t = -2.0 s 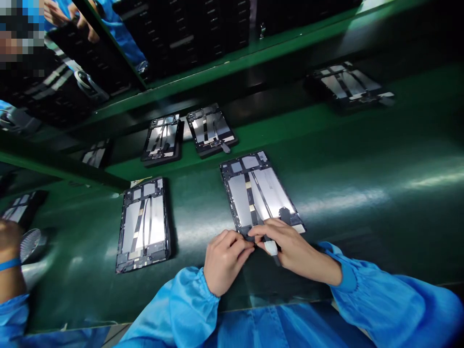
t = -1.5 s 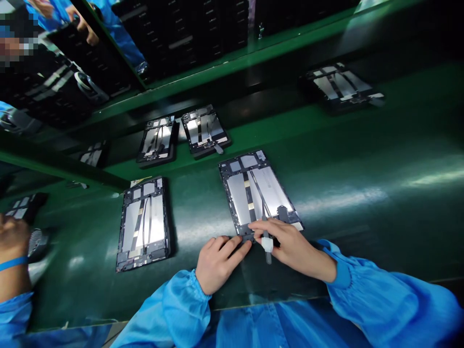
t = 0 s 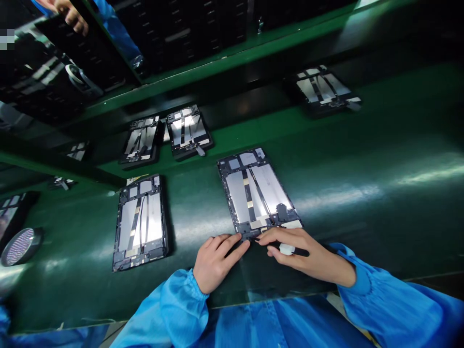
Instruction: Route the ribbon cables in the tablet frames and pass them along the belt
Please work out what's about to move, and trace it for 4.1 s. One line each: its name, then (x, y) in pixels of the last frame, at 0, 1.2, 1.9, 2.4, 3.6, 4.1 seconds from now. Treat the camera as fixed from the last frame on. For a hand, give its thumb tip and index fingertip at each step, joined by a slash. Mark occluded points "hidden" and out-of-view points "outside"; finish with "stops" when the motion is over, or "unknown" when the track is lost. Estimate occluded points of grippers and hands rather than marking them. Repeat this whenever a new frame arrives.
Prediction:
black tweezers: (286, 248) (278, 237) (258, 203) (254, 204) (276, 208) (275, 209)
tablet frame with ribbon cables: (257, 193) (255, 193) (250, 192) stops
left hand: (236, 251)/(247, 241) (252, 274)/(260, 265) (236, 249)/(243, 241) (235, 247)/(242, 239) (235, 243)/(247, 236) (238, 244)/(251, 234)
right hand: (269, 249)/(260, 246) (262, 243)/(267, 246) (244, 217)/(251, 217) (242, 217)/(247, 219) (261, 215)/(267, 220) (260, 215)/(266, 220)

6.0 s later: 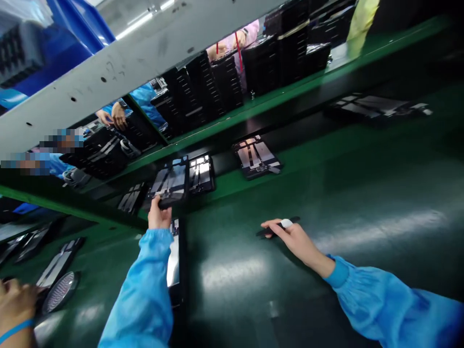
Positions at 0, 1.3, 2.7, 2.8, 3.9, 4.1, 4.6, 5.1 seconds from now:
black tweezers: (280, 225) (363, 265) (295, 294) (294, 296) (319, 299) (332, 293) (318, 301) (316, 301)
right hand: (269, 223)/(262, 226) (338, 277)/(333, 255) (295, 285)/(269, 271) (299, 287)/(267, 270) (300, 295)/(289, 290) (307, 288)/(297, 287) (299, 301)/(286, 294) (298, 302)/(286, 296)

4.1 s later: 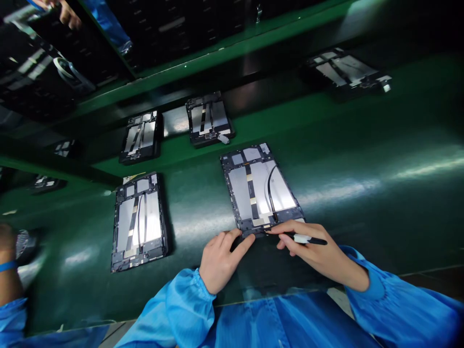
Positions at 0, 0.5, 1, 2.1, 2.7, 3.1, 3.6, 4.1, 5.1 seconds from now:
black tweezers: (299, 238) (286, 244) (285, 244) (278, 245) (263, 204) (263, 204) (279, 205) (286, 211) (303, 196)
left hand: (240, 245)/(252, 234) (236, 247)/(249, 239) (237, 247)/(249, 239) (247, 277)/(259, 268) (239, 249)/(246, 242) (238, 248)/(246, 241) (238, 249)/(251, 239) (238, 246)/(252, 238) (250, 250)/(253, 239)
right hand: (279, 235)/(270, 234) (271, 244)/(261, 240) (270, 245)/(261, 242) (262, 248)/(269, 252) (248, 216)/(256, 218) (247, 217)/(254, 218) (259, 212)/(266, 214) (268, 216)/(273, 221) (288, 196)/(290, 203)

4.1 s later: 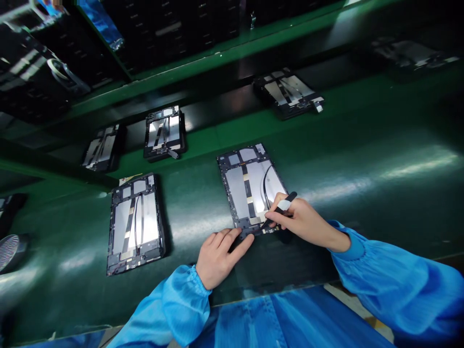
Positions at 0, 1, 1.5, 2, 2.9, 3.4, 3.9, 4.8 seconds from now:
black tweezers: (281, 208) (298, 193) (289, 192) (290, 185) (317, 206) (324, 215) (286, 241) (288, 237)
tablet frame with ribbon cables: (253, 189) (258, 189) (212, 115) stops
tablet frame with ribbon cables: (164, 132) (164, 132) (164, 132) (150, 127) (285, 186) (286, 191) (281, 189) (281, 188)
left hand: (236, 244)/(250, 236) (248, 248)/(250, 237) (214, 138)/(212, 134) (133, 139)/(132, 147) (239, 233)/(230, 206) (252, 242)/(244, 221) (252, 237)/(255, 236) (258, 239)/(262, 239)
right hand: (264, 214)/(270, 218) (284, 193)/(286, 200) (282, 187)/(277, 192) (280, 181)/(266, 186) (304, 226)/(295, 189) (315, 229)/(303, 200) (268, 232)/(255, 222) (267, 234)/(260, 224)

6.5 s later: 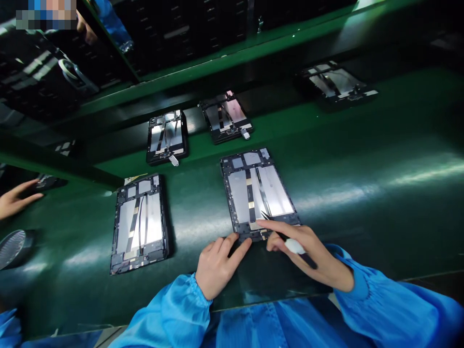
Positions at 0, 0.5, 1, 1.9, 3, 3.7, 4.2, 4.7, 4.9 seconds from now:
black tweezers: (291, 244) (285, 246) (286, 250) (282, 256) (265, 215) (263, 215) (265, 215) (286, 224) (287, 223)
tablet frame with ribbon cables: (258, 193) (256, 193) (259, 195) (258, 199) (253, 201) (258, 200) stops
left hand: (235, 249)/(248, 238) (234, 249)/(246, 238) (236, 253)/(249, 242) (233, 257)/(245, 247) (236, 262)/(241, 256) (239, 262)/(245, 254) (237, 265)/(251, 254) (236, 261)/(250, 252) (237, 260)/(250, 252)
right hand: (271, 240)/(254, 224) (269, 240)/(263, 241) (269, 246)/(262, 246) (267, 257)/(258, 254) (247, 228)/(258, 226) (247, 229)/(254, 227) (250, 227)/(255, 227) (269, 230)/(275, 232) (268, 229)/(276, 232)

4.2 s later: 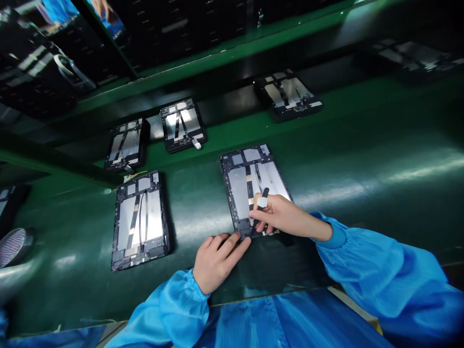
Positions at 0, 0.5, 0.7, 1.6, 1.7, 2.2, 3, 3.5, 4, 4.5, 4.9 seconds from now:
black tweezers: (261, 204) (279, 211) (280, 210) (283, 211) (301, 204) (285, 184) (295, 187) (296, 185) (317, 205) (293, 246) (288, 242)
tablet frame with ribbon cables: (255, 189) (254, 188) (254, 189) (255, 189) (257, 190) (219, 148) (193, 124) stops
tablet frame with ribbon cables: (182, 125) (182, 125) (182, 125) (182, 125) (182, 125) (182, 125) (153, 134) (250, 191) (319, 200) hidden hidden
left hand: (235, 249)/(247, 239) (234, 246)/(247, 237) (235, 245)/(247, 237) (242, 245)/(256, 233) (240, 246)/(251, 237) (227, 177)/(229, 165) (134, 137)/(133, 143) (211, 188)/(203, 177) (242, 236)/(236, 211) (263, 242)/(260, 237) (265, 244)/(262, 240)
right hand: (247, 214)/(251, 215) (264, 217)/(269, 219) (263, 215)/(270, 218) (266, 219)/(273, 222) (279, 203)/(284, 210) (274, 181)/(260, 184) (285, 181)/(272, 180) (286, 178)/(276, 172) (303, 225)/(295, 192) (274, 243)/(262, 230) (271, 232)/(262, 231)

